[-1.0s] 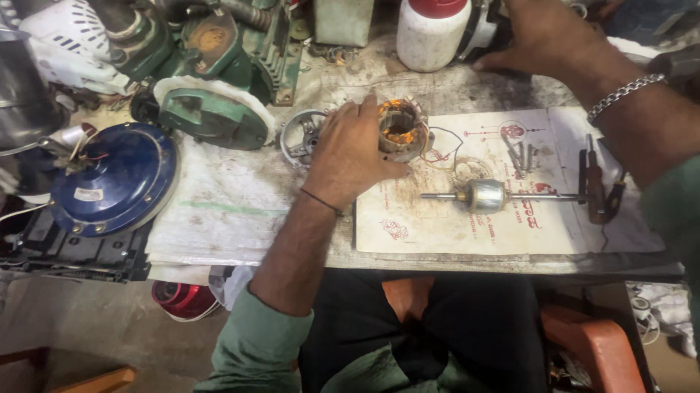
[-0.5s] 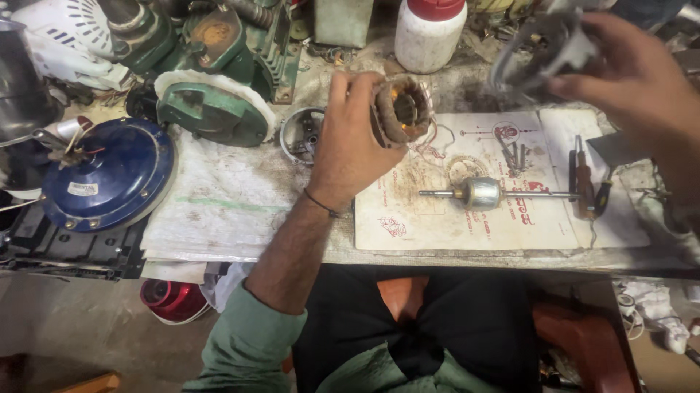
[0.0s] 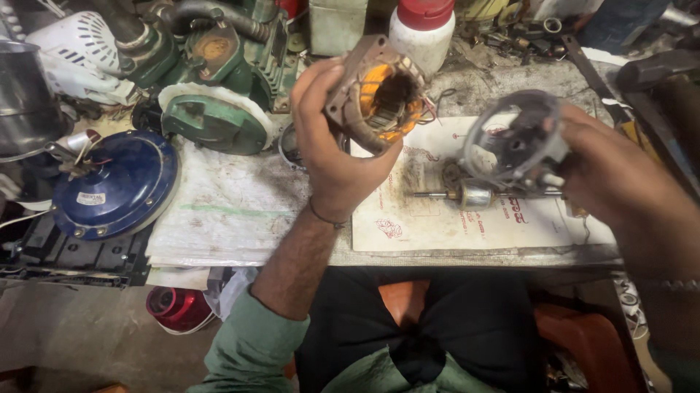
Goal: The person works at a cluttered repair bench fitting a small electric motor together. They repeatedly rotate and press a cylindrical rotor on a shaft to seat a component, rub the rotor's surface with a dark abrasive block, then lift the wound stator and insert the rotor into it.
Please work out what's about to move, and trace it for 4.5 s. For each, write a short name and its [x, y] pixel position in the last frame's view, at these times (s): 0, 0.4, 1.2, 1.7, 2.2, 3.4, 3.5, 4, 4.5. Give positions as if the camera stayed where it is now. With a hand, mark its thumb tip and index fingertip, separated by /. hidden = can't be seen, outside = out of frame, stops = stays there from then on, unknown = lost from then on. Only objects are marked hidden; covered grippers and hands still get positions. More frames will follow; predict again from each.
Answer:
wound motor stator: [377, 96] [379, 110] [378, 94] [364, 90] [369, 92] [421, 130] [419, 131] [428, 132] [428, 132]
cylindrical rotor on shaft: [476, 195] [476, 195] [476, 195] [476, 195] [477, 196] [450, 132] [444, 133] [447, 143] [443, 142]
grey metal motor end cover: [514, 142] [482, 129] [445, 128] [450, 135] stops
left hand: [403, 126]/[337, 70] [408, 137]/[342, 103] [407, 124]/[337, 68] [392, 119]/[322, 65] [399, 122]/[327, 69] [445, 170]/[399, 95] [444, 169]/[396, 96] [449, 166]/[404, 99] [447, 170]/[404, 103]
right hand: [550, 122]/[516, 117] [509, 79]/[474, 116] [450, 113]/[441, 88] [447, 144]/[450, 85] [474, 225]/[469, 174] [443, 165]/[475, 98] [434, 162]/[466, 94] [459, 149]/[475, 135] [467, 144]/[473, 134]

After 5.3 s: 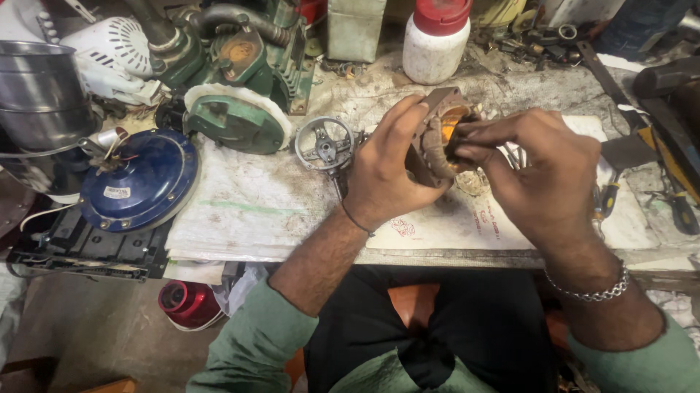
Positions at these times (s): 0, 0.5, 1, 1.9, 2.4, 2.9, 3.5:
wound motor stator: [440, 133] [418, 117] [423, 129] [406, 163] [391, 154] [381, 142] [390, 131]
cylindrical rotor on shaft: [453, 140] [425, 116] [437, 127] [404, 171] [390, 158] [377, 147] [388, 136]
left hand: [452, 173]/[424, 104] [423, 141]/[401, 85] [444, 166]/[399, 105] [421, 177]/[383, 138] [383, 156]/[357, 128] [368, 139]/[346, 115] [391, 138]/[343, 102]
right hand: [461, 147]/[475, 137] [494, 138]/[511, 102] [438, 191]/[479, 68] [436, 176]/[425, 131] [426, 177]/[418, 163] [458, 157]/[451, 149] [442, 142]/[439, 130]

